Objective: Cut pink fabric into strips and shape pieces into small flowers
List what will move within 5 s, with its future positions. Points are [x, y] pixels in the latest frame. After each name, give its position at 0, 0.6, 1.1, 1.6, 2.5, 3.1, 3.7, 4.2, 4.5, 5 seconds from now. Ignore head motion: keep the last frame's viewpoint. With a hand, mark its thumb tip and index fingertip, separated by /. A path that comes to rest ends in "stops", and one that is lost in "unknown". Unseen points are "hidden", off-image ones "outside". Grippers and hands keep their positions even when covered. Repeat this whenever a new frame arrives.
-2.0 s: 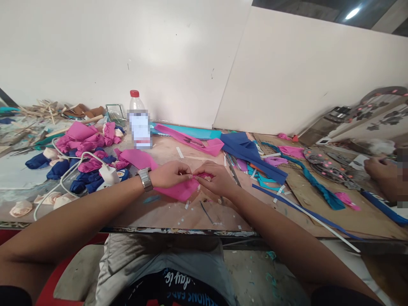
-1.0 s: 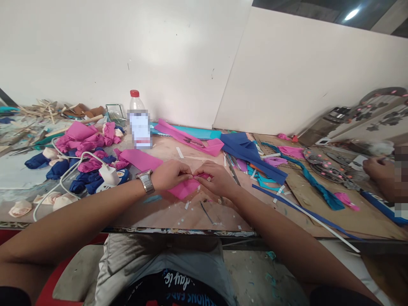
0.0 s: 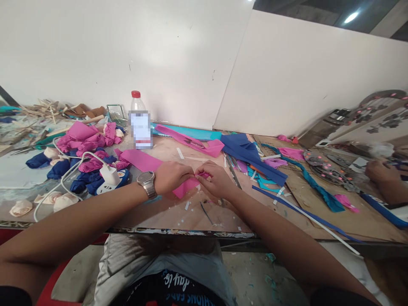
left hand: [194, 175]/[189, 178] [192, 175]/[190, 178] [194, 177]/[190, 179] [193, 177]/[190, 181] [193, 180]/[186, 184] [195, 181]/[184, 185] [192, 178]/[182, 184] [187, 175]/[185, 178] [188, 175]/[185, 177] [190, 177]/[184, 182]

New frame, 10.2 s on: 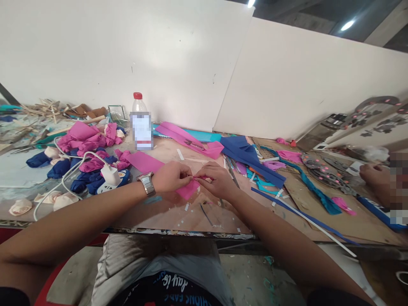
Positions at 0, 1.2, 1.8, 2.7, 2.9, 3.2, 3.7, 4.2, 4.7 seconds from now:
long pink fabric strip: [185, 190] [188, 190] [189, 188] [189, 186] [189, 186] [190, 184] [187, 176] stops
left hand: [191, 178]/[189, 182] [194, 180]/[189, 182] [195, 178]/[192, 181] [194, 179]/[188, 182] [194, 179]/[187, 182] [192, 178]/[186, 182] [181, 169]/[186, 172] [180, 168]/[184, 166] [181, 167]/[185, 168]
right hand: [195, 179]/[195, 179] [196, 178]/[195, 180] [198, 178]/[197, 180] [197, 176]/[197, 179] [197, 177]/[197, 178] [199, 175]/[200, 176] [206, 170]/[207, 173] stops

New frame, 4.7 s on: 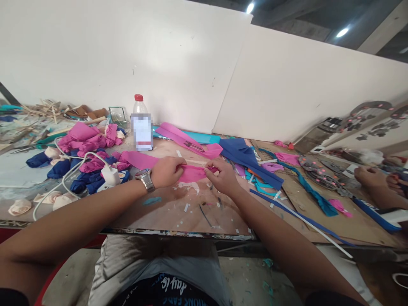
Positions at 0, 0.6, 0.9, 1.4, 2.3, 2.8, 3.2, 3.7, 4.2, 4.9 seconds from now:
long pink fabric strip: [185, 175] [183, 171] [183, 169] [187, 182] [180, 191] [177, 193] stops
left hand: [180, 168]/[185, 169] [183, 162]/[183, 163] [182, 160]/[184, 160] [191, 175]/[190, 176] [193, 181]/[189, 186] [193, 181]/[188, 188] [194, 179]/[187, 187] [195, 179]/[190, 186] [186, 180]/[187, 186] [195, 178]/[187, 185]
right hand: [206, 170]/[207, 172] [210, 166]/[210, 168] [210, 165]/[210, 167] [199, 174]/[201, 176] [194, 182]/[193, 181] [194, 180]/[193, 180] [196, 180]/[193, 182] stops

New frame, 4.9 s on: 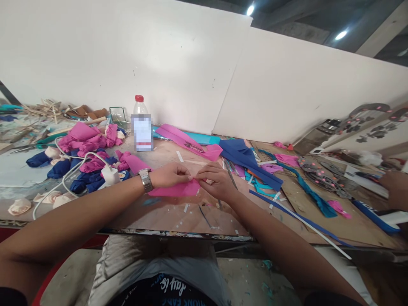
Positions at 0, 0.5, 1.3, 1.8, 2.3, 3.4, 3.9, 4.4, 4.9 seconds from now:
long pink fabric strip: [176, 190] [177, 192] [177, 193] [179, 193] [183, 194] [180, 197] [180, 196] [180, 187] [178, 185]
left hand: [195, 179]/[187, 186] [193, 178]/[189, 183] [194, 177]/[189, 183] [193, 179]/[189, 183] [194, 183]/[190, 185] [196, 190]/[185, 191] [194, 187]/[185, 191] [196, 177]/[188, 181] [196, 174]/[189, 178]
right hand: [197, 178]/[194, 180] [195, 179]/[194, 177] [195, 179]/[193, 177] [195, 179]/[194, 179] [196, 181]/[197, 184] [198, 186]/[197, 188] [198, 183]/[194, 181] [202, 169]/[203, 161] [205, 169]/[204, 167]

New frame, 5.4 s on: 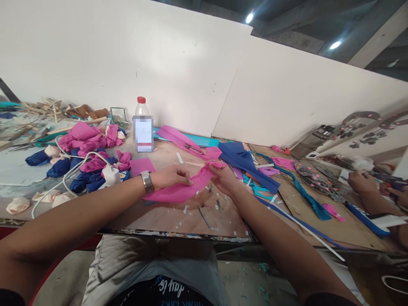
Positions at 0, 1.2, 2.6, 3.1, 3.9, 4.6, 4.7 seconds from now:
left hand: [197, 183]/[186, 186] [195, 188]/[182, 187] [197, 184]/[188, 186] [198, 181]/[188, 184] [194, 191]/[184, 194] stops
right hand: [209, 165]/[208, 164] [217, 158]/[209, 165] [209, 169]/[204, 172] [205, 176]/[202, 180] [197, 181]/[196, 175] [191, 187]/[195, 189] [192, 187]/[195, 188]

